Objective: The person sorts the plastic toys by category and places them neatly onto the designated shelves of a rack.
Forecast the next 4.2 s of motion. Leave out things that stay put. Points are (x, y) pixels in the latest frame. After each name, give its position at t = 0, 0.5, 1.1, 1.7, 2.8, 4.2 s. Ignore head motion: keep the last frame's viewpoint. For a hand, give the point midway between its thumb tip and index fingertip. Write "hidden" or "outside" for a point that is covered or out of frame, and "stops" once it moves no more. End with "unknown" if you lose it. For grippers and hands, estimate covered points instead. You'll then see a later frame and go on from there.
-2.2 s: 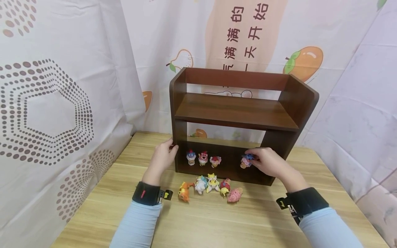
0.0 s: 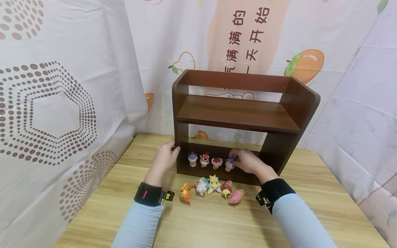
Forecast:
right hand: (235, 161) (233, 162) (233, 162) (233, 162) (233, 162) (241, 155)

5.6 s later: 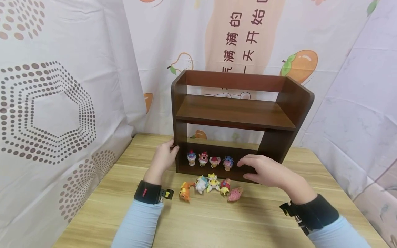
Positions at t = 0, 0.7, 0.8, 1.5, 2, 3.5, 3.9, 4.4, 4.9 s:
right hand: (245, 173) (240, 191) (239, 193) (238, 198) (239, 198) (238, 204) (240, 205) (237, 203) (239, 194)

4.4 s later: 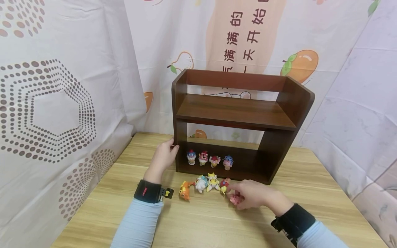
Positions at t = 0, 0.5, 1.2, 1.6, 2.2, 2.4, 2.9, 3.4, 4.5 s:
pink ice cream figurine: (236, 198) (239, 191) (244, 170) (246, 165) (248, 159) (248, 158) (246, 158) (242, 162) (240, 164)
right hand: (237, 202) (239, 194) (245, 173) (248, 166) (250, 159) (250, 158) (249, 158) (245, 162) (243, 165)

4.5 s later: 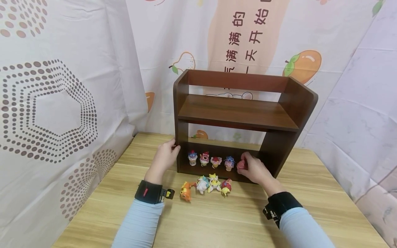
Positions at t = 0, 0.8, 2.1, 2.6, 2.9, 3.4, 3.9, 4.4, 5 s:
right hand: (244, 166) (246, 163) (247, 165) (246, 165) (246, 164) (246, 164) (246, 163) (248, 160) (251, 157)

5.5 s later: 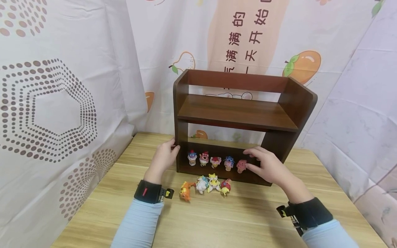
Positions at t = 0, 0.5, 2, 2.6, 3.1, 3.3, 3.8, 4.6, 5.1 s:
right hand: (249, 160) (250, 167) (232, 183) (228, 192) (226, 191) (226, 191) (227, 191) (230, 190) (233, 189)

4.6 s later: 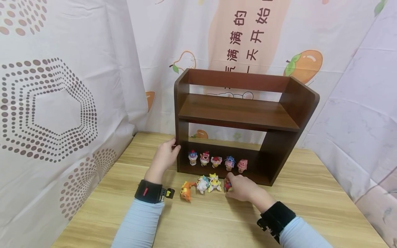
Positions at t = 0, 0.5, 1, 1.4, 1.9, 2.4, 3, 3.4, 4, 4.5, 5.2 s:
magenta and yellow ice cream figurine: (228, 185) (229, 185) (229, 183) (231, 182) (235, 181) (238, 181) (246, 173) (253, 170) (257, 166) stops
right hand: (231, 190) (234, 189) (238, 185) (238, 183) (239, 183) (243, 181) (253, 174) (259, 169) (263, 165) stops

